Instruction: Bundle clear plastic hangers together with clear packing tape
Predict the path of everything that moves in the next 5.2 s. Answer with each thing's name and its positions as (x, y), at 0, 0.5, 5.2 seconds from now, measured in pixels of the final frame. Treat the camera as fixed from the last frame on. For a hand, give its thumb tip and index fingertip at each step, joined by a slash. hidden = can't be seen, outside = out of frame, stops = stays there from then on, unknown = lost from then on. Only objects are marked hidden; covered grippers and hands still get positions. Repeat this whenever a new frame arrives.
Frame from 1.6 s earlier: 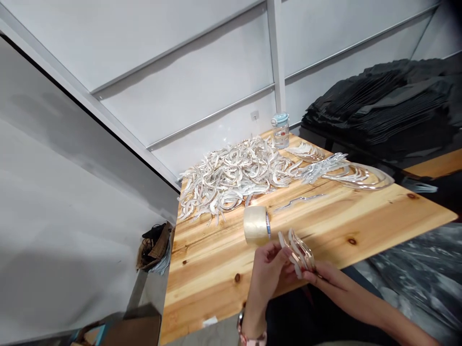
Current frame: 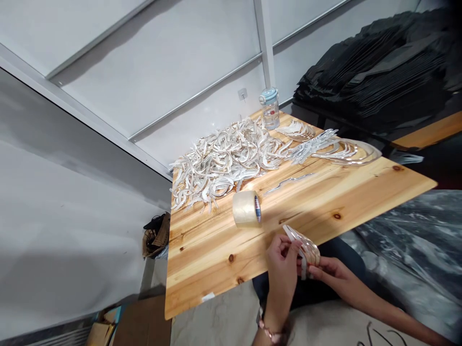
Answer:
roll of clear packing tape: (247, 208) (247, 208) (297, 244)
bunch of curved plastic hangers: (303, 249) (305, 253) (312, 275)
left hand: (297, 239)/(297, 246) (218, 222)/(228, 237) (280, 197)/(297, 213)
right hand: (306, 270)/(293, 267) (308, 264)/(295, 264) (305, 259)/(298, 267)

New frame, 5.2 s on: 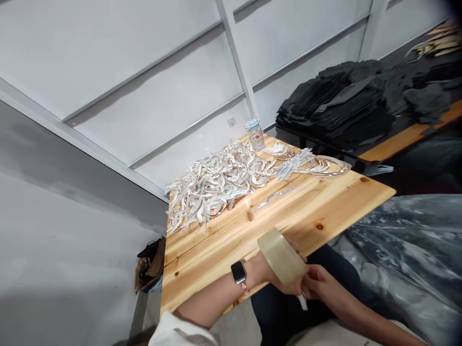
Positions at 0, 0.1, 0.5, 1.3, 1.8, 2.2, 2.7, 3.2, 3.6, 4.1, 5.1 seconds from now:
roll of clear packing tape: (282, 256) (271, 224) (256, 212) (255, 209) (264, 220) (263, 223) (258, 221) (256, 221) (252, 218) stops
bunch of curved plastic hangers: (303, 288) (297, 269) (293, 273) (285, 263) (286, 273) (305, 271) (302, 236) (306, 187) (286, 150) (270, 148) hidden
stack of long curved shiny strips: (326, 166) (326, 166) (326, 166) (326, 166) (326, 166) (326, 166) (326, 166) (326, 166) (326, 166) (326, 166) (312, 164)
left hand: (267, 213)/(282, 227) (263, 208)/(279, 222) (246, 195)/(258, 198) (245, 235)/(242, 239) (259, 232)/(260, 233) (265, 207)/(262, 200) (247, 203)/(245, 207) (242, 201)/(244, 211) (232, 204)/(239, 208) (231, 210)/(239, 212) (235, 209)/(240, 211)
right hand: (294, 271)/(292, 282) (294, 273)/(290, 282) (293, 280)/(287, 287) (288, 268)/(278, 272) (291, 292)/(288, 301) (311, 280)/(302, 284) (306, 246)/(302, 253) (311, 200)/(300, 193) (288, 151)/(289, 153) (264, 147)/(265, 145) (317, 144)/(312, 151)

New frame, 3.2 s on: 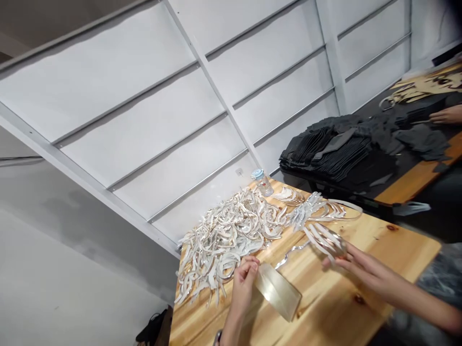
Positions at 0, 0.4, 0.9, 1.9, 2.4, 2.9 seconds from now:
roll of clear packing tape: (278, 291) (272, 286) (271, 281) (273, 286) stops
bunch of curved plastic hangers: (326, 243) (296, 198) (280, 194) hidden hidden hidden
stack of long curved shiny strips: (341, 210) (341, 210) (341, 210) (328, 211) (316, 222) (316, 222)
left hand: (256, 264)/(261, 277) (246, 267)/(255, 272) (246, 275)/(256, 278) (250, 274)/(257, 276) (253, 278)/(260, 280) (241, 270)/(254, 272)
right hand: (336, 262)/(322, 251) (298, 199)/(300, 201) (274, 194)/(274, 192) (326, 189)/(324, 196) (315, 211)/(316, 199) (278, 312)/(275, 271)

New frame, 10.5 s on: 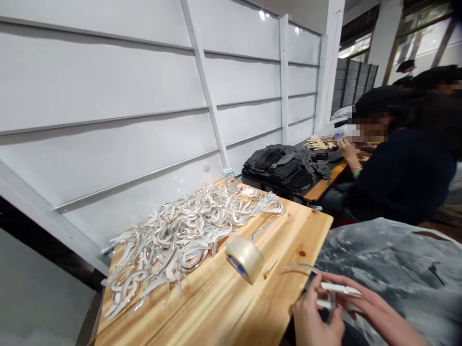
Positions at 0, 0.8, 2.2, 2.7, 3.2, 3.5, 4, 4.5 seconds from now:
roll of clear packing tape: (244, 259) (244, 259) (244, 259) (244, 259) (244, 259) (247, 260) (252, 265) (242, 252)
few loose white plastic hangers: (325, 289) (258, 254) hidden hidden hidden hidden hidden hidden
left hand: (340, 320)/(326, 281) (258, 296)/(256, 287) unknown
right hand: (337, 292)/(321, 278) (268, 260)/(261, 261) unknown

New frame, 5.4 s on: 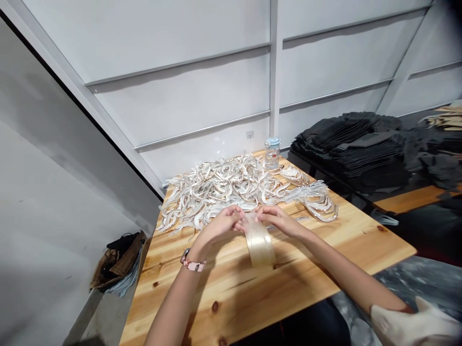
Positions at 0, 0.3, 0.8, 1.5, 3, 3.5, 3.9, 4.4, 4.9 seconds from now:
roll of clear packing tape: (260, 245) (258, 243) (257, 248) (257, 253) (261, 258) (269, 263) (203, 240) (180, 238) (190, 239)
left hand: (247, 215)/(244, 216) (250, 215)/(245, 218) (253, 220)/(250, 226) (255, 228)/(254, 231) unknown
right hand: (258, 215)/(259, 223) (255, 217)/(254, 218) (256, 222)/(258, 226) (262, 231)/(263, 233) (276, 247)/(263, 236) (256, 250)/(248, 237) (244, 245)/(235, 237) (197, 210)/(196, 198) (196, 208)/(197, 200)

